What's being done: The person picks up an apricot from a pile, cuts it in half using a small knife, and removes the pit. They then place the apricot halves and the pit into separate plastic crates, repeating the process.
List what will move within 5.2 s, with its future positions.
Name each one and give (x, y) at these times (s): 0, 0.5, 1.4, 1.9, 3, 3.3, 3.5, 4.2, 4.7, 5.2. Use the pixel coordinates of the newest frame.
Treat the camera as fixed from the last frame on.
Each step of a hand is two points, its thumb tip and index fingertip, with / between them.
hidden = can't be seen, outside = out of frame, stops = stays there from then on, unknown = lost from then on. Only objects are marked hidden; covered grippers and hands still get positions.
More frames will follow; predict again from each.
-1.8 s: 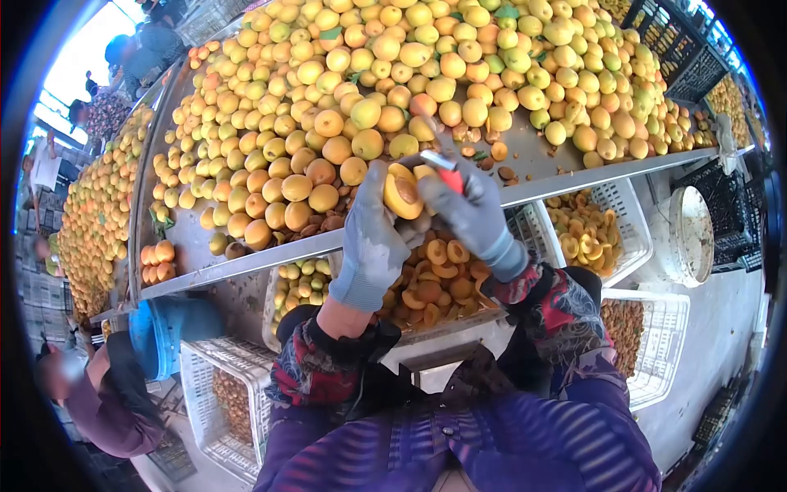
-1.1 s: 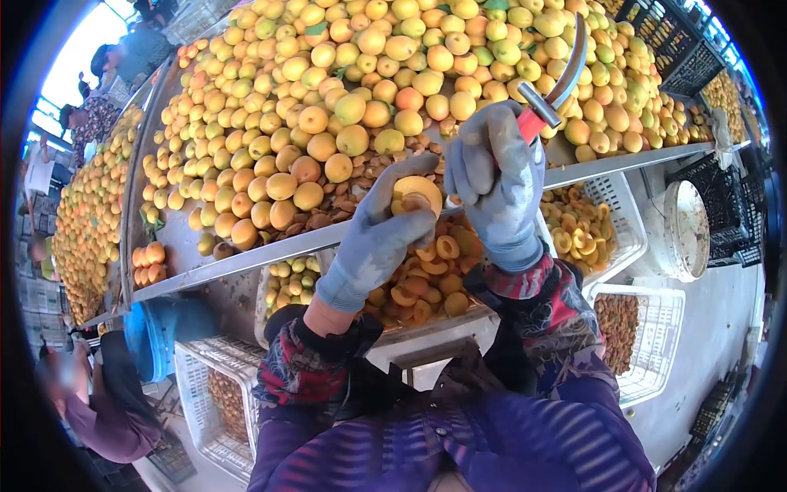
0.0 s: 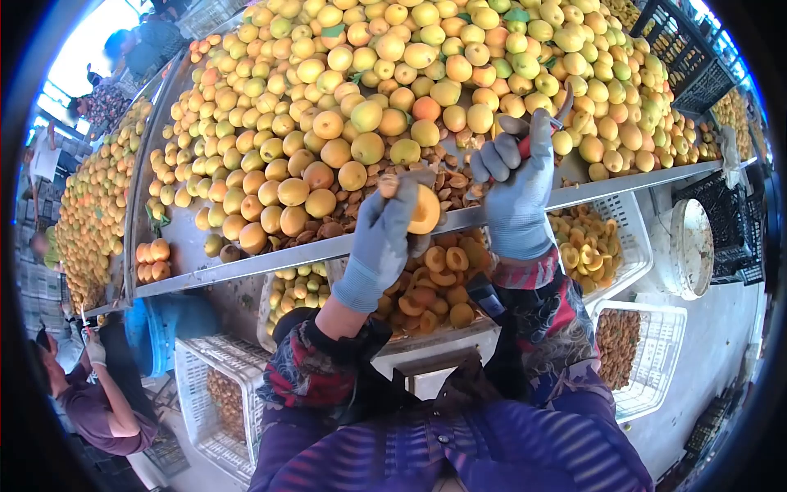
curved knife with red handle: (548, 124) (558, 125) (458, 149) (419, 168) (451, 135) (412, 185) (410, 184) (408, 185) (401, 190) (399, 190)
yellow apricot: (405, 153) (405, 153) (396, 155) (393, 176) (361, 156) (369, 158) (370, 158) (373, 156) (360, 153) (352, 154)
left hand: (405, 182)/(432, 186) (445, 218)/(444, 192) (358, 124)/(407, 133) (359, 149)/(402, 150) (361, 156)/(366, 130) (373, 175)/(376, 123) (378, 179)/(375, 123) (370, 162)/(379, 135) (335, 156)/(359, 135) (327, 153)/(352, 139)
right hand: (549, 118)/(510, 129) (552, 125)/(518, 132) (479, 163)/(445, 182) (442, 181)/(422, 197) (456, 150)/(446, 167) (418, 205)/(417, 213) (420, 199)/(417, 209) (401, 208)/(410, 205) (394, 207)/(417, 207) (393, 210)/(417, 211)

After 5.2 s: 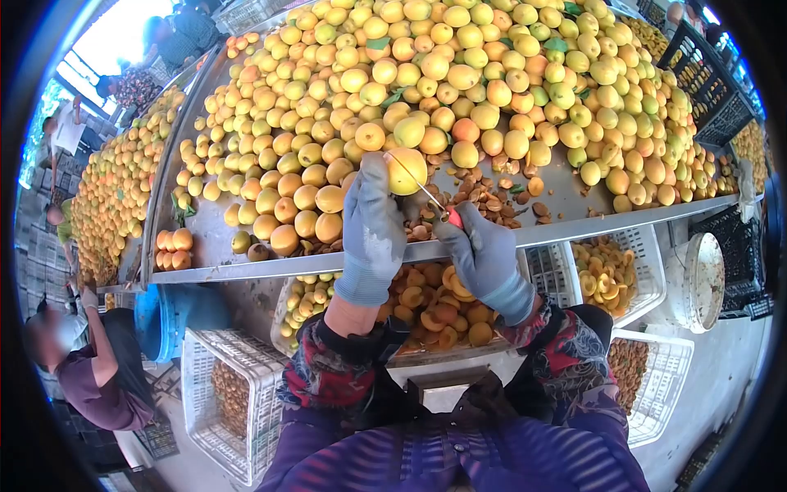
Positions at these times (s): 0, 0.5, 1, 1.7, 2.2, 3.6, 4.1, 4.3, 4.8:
curved knife with red handle: (443, 209) (445, 207) (451, 204) (494, 193) (484, 211) (527, 170) (574, 168) (551, 181) (540, 153)
yellow apricot: (405, 171) (409, 168) (408, 166) (472, 218) (428, 214) (462, 240) (471, 243) (469, 248) (470, 230)
left hand: (381, 167)/(403, 156) (373, 158)/(404, 155) (382, 161)/(412, 156) (454, 204)/(471, 192) (403, 191)/(443, 191) (451, 212)/(462, 218) (453, 197)/(472, 228) (448, 201)/(469, 224) (458, 198)/(470, 195)
right hand: (436, 228)/(457, 231) (438, 225)/(459, 230) (457, 223)/(455, 228) (469, 217)/(471, 196) (489, 226)/(466, 220) (489, 186)/(481, 181) (574, 183)/(511, 176) (532, 199)/(490, 183) (548, 150)/(505, 165)

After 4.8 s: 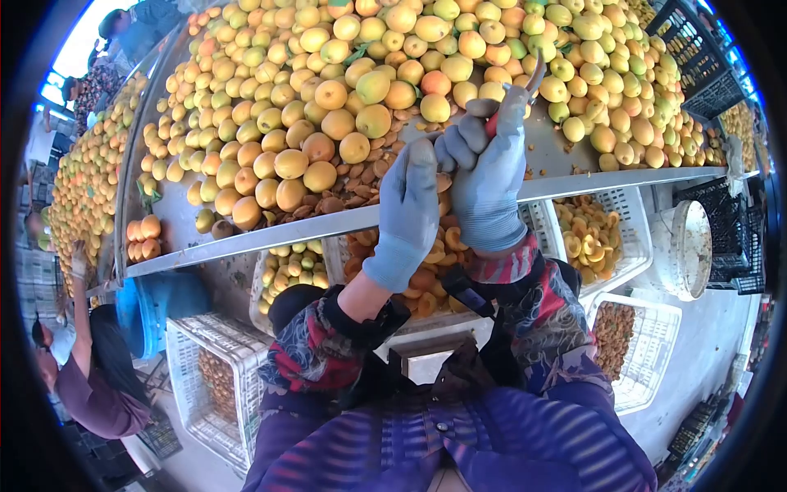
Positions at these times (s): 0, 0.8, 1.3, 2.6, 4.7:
curved knife with red handle: (519, 98) (557, 110) (561, 114) (523, 137) (393, 145)
yellow apricot: (441, 187) (575, 176) hidden hidden hidden
yellow-green apricot: (373, 86) (373, 86) (376, 86) (395, 155) (338, 157)
left hand: (425, 151)/(440, 148) (601, 200)/(579, 143) (396, 98)/(381, 64) (394, 154)/(423, 127) (377, 143)/(367, 118)
right hand: (529, 95)/(479, 113) (523, 118)/(500, 126) (557, 113)/(524, 122) (522, 172)/(503, 167) (506, 241)/(509, 235)

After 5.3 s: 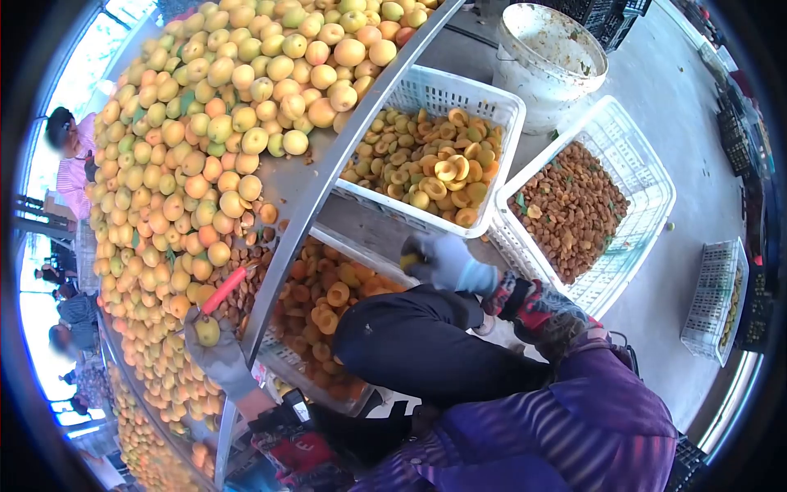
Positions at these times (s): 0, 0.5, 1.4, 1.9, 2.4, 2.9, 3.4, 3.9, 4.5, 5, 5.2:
curved knife with red handle: (214, 299) (214, 300) (210, 309) (213, 303) (214, 297) (210, 334) (204, 362) (205, 363) (189, 323) (198, 354) (197, 356)
yellow apricot: (411, 262) (453, 162) hidden hidden hidden hidden hidden hidden hidden hidden hidden
yellow-green apricot: (207, 330) (207, 329) (208, 328) (210, 324) (208, 324) (209, 364) (209, 388) (207, 386) (178, 361) stops
left hand: (184, 328)/(190, 312) (186, 326)/(193, 309) (190, 322)/(196, 310) (191, 320)/(196, 306) (190, 318)/(198, 306) (184, 362)/(191, 346) (186, 389)/(189, 368) (192, 384)/(195, 366) (171, 364)/(162, 338) (160, 373)/(172, 335) (161, 373)/(171, 336)
right hand: (412, 274)/(409, 253) (453, 184)/(452, 171) (318, 367)/(305, 339) (348, 342)/(323, 315) (366, 330)/(363, 310) (355, 361)/(347, 344) (334, 343)/(330, 325) (278, 348)/(274, 332) (198, 336)/(196, 327) (197, 363)/(218, 362) (199, 364)/(219, 364)

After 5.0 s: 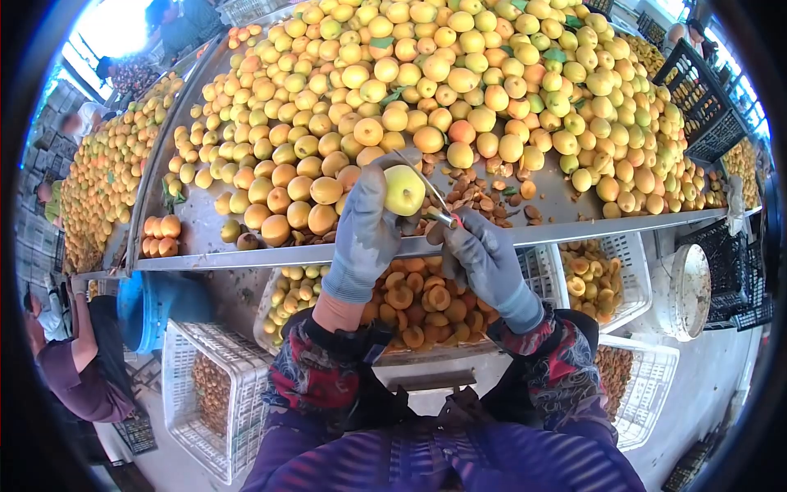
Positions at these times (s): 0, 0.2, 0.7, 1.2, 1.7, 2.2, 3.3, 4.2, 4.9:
curved knife with red handle: (446, 218) (441, 218) (441, 204) (441, 194) (489, 162) (448, 208) (432, 208) stops
yellow-green apricot: (403, 189) (407, 191) (412, 196) (415, 189) (406, 177) (416, 180) (403, 168) stops
left hand: (359, 167)/(411, 161) (368, 170)/(414, 161) (396, 185)/(420, 167) (415, 182)/(422, 168) (403, 165)/(410, 156) (406, 177)/(428, 151) (401, 173)/(406, 148) (396, 168)/(403, 157) (394, 165)/(391, 145)
right hand: (456, 229)/(441, 243) (456, 232)/(439, 246) (443, 218)/(431, 227) (436, 206)/(428, 211) (483, 177)/(497, 173) (452, 221)/(440, 232) (421, 223)/(435, 227) (427, 227)/(438, 219) (424, 222)/(440, 225)

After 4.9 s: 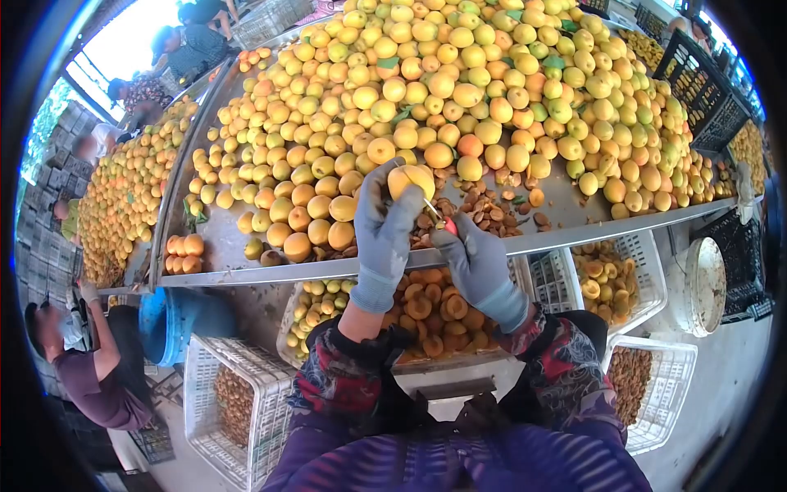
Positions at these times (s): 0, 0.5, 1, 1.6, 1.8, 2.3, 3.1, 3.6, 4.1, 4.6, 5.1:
curved knife with red handle: (441, 220) (438, 226) (439, 228) (485, 194) (465, 196) (464, 209) (644, 245) (593, 159) (580, 167) (543, 171) (545, 164)
yellow-green apricot: (411, 183) (414, 190) (406, 190) (393, 192) (445, 218) (442, 227) (443, 226) (454, 227) (479, 244) (463, 245) (468, 250)
brown apricot pit: hidden hidden hidden hidden hidden hidden (443, 221) (455, 223) (479, 241) (468, 248) (475, 252)
left hand: (404, 183)/(400, 164) (398, 180)/(412, 167) (409, 189)/(405, 167) (386, 188)/(396, 169) (449, 226)/(438, 182) (410, 199)/(449, 209) (420, 203)/(462, 205) (441, 212)/(466, 198) (475, 226)/(488, 216) (489, 266)/(481, 222) (490, 267)/(481, 194)
right hand: (435, 234)/(450, 236) (430, 239)/(445, 238) (433, 240)/(437, 236) (465, 224)/(465, 224) (466, 225)/(454, 195) (439, 241)/(448, 203) (634, 244)/(641, 227) (569, 164)/(531, 173) (553, 166)/(518, 173) (541, 185)/(484, 191) (557, 168)/(509, 178)

